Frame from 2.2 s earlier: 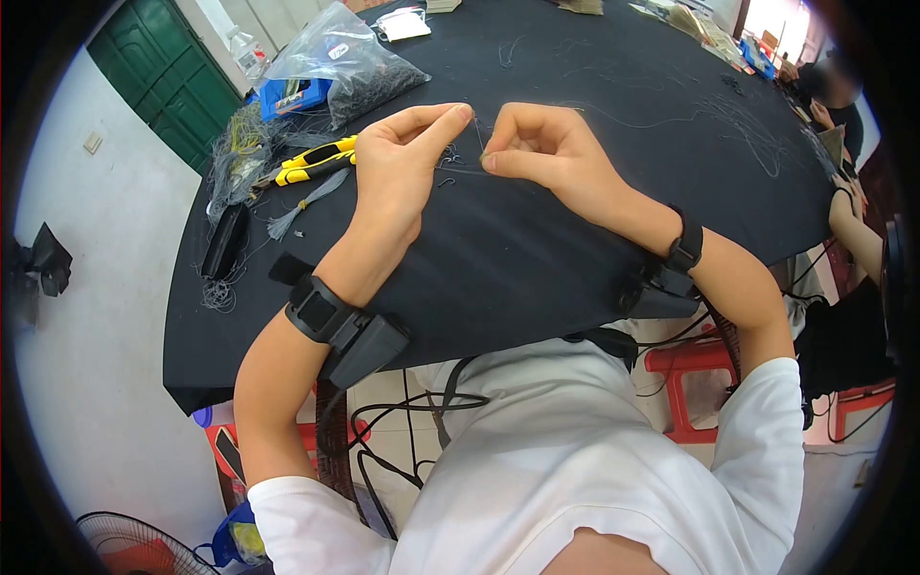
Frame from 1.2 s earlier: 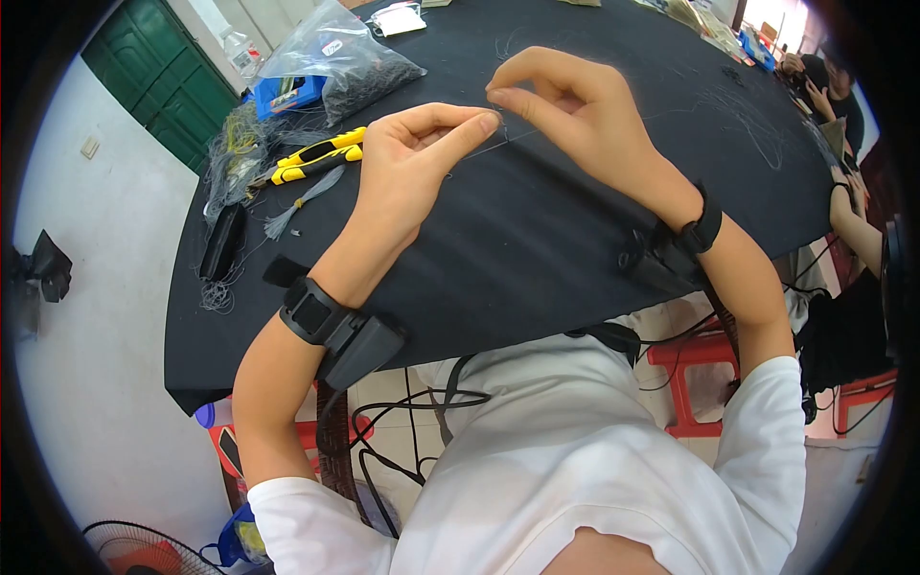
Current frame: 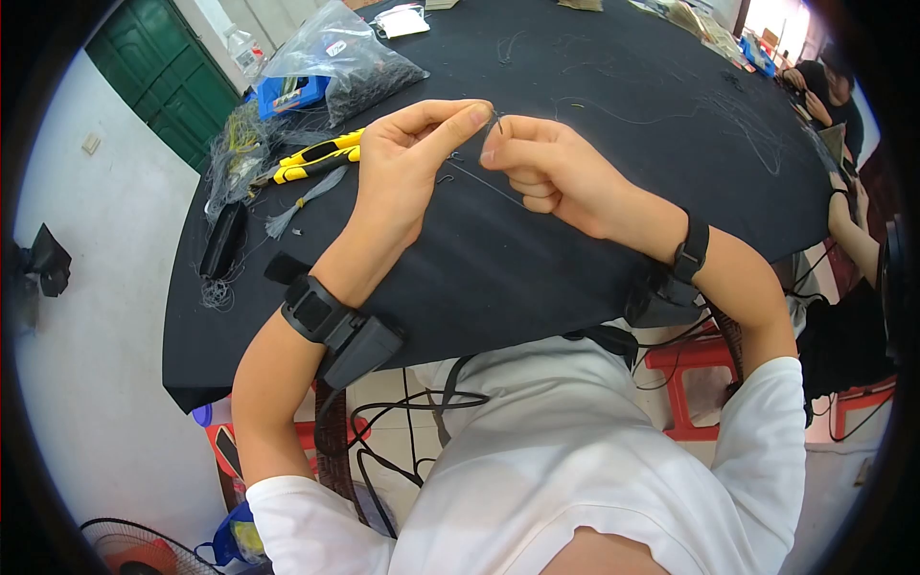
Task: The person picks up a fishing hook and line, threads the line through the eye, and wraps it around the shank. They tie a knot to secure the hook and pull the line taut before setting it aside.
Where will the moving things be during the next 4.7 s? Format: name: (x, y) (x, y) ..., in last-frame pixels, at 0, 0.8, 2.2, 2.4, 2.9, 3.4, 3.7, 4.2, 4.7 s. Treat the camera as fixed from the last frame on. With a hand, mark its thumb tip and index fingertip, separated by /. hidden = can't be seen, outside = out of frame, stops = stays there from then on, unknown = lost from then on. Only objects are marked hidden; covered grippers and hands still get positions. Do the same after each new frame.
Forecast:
small dark fishing hook: (494, 114) (515, 142) (514, 141) (524, 150) (495, 122) (488, 121) (524, 149) (479, 107) (523, 149)
thin gray fishing line: (486, 183) (523, 137) (511, 126) (512, 124) (486, 152) (475, 160) (513, 122) (485, 126) (519, 140)
left hand: (476, 117)/(484, 105) (500, 142)/(502, 134) (503, 139)/(507, 133) (507, 147)/(515, 143) (481, 120)/(487, 117) (479, 121)/(483, 119) (505, 148)/(513, 142) (468, 109)/(473, 105) (507, 146)/(511, 139)
right hand: (492, 155)/(505, 162) (511, 102)/(511, 92) (512, 110)/(513, 101) (515, 100)/(515, 93) (501, 127)/(509, 130) (499, 148)/(506, 137) (518, 99)/(520, 92) (496, 154)/(506, 148) (512, 120)/(518, 114)

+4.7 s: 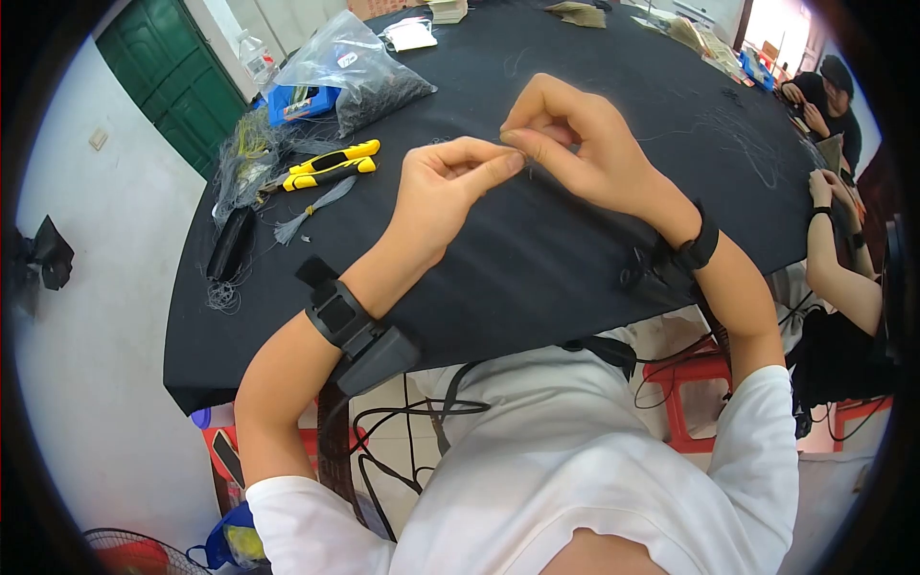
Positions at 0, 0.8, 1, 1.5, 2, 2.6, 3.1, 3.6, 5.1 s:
small dark fishing hook: (529, 165) (512, 151) (516, 154) (497, 135) (497, 133) (516, 153) (506, 136) (534, 162) (467, 121)
thin gray fishing line: (526, 157) (503, 168) (513, 133) (485, 173) (480, 172) (512, 143) (498, 151) (536, 149) (458, 143)
left hand: (514, 163)/(518, 155) (497, 151)/(505, 144) (501, 154)/(510, 148) (484, 137)/(490, 131) (488, 138)/(490, 131) (501, 154)/(507, 147) (492, 133)/(497, 124) (508, 153)/(517, 133) (450, 103)/(460, 103)
right hand: (520, 138)/(525, 132) (512, 130)/(521, 131) (521, 116)/(530, 117) (505, 158)/(518, 156) (507, 164)/(516, 156) (518, 128)/(527, 129) (504, 172)/(519, 167) (517, 170)/(535, 166) (510, 140)/(485, 145)

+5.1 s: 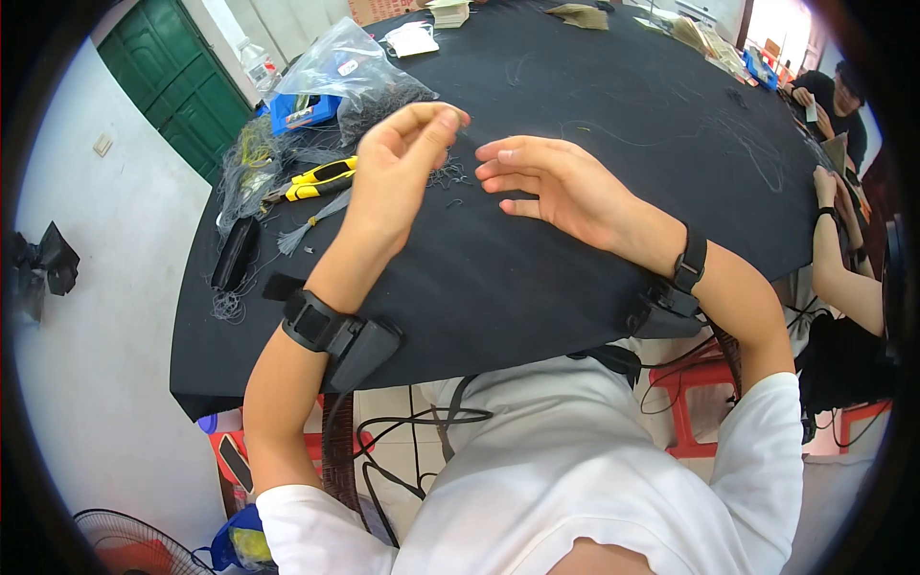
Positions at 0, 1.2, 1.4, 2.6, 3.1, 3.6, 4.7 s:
small dark fishing hook: (466, 134) (490, 184) (488, 196) (478, 218) (479, 254) stops
thin gray fishing line: (457, 155) (469, 154) (442, 149) (389, 180) (448, 223) (441, 233) (461, 224)
left hand: (448, 115)/(458, 114) (439, 135)/(432, 119) (393, 118)/(385, 104) (288, 120)/(283, 118) (453, 125)/(459, 111) (478, 151)/(485, 136) (490, 162)/(491, 161)
right hand: (509, 151)/(485, 156) (505, 170)/(495, 185) (495, 184)/(493, 197) (487, 212)/(484, 223) (494, 203)/(500, 209) (508, 151)/(496, 148) (511, 156)/(507, 154)

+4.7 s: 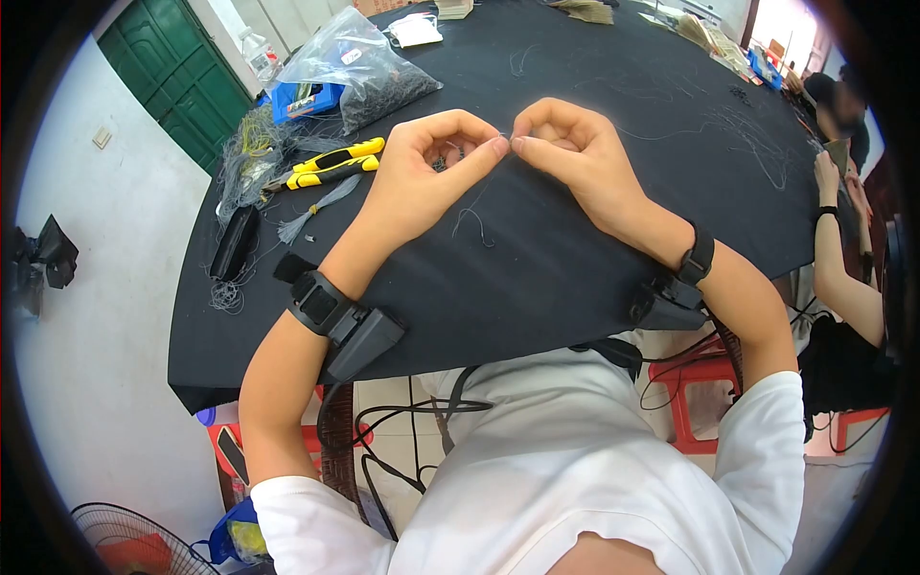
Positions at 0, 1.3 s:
thin gray fishing line: (467, 211) (533, 49)
left hand: (497, 149)/(498, 149) (469, 127)/(481, 141)
right hand: (519, 143)/(514, 141) (594, 27)/(595, 30)

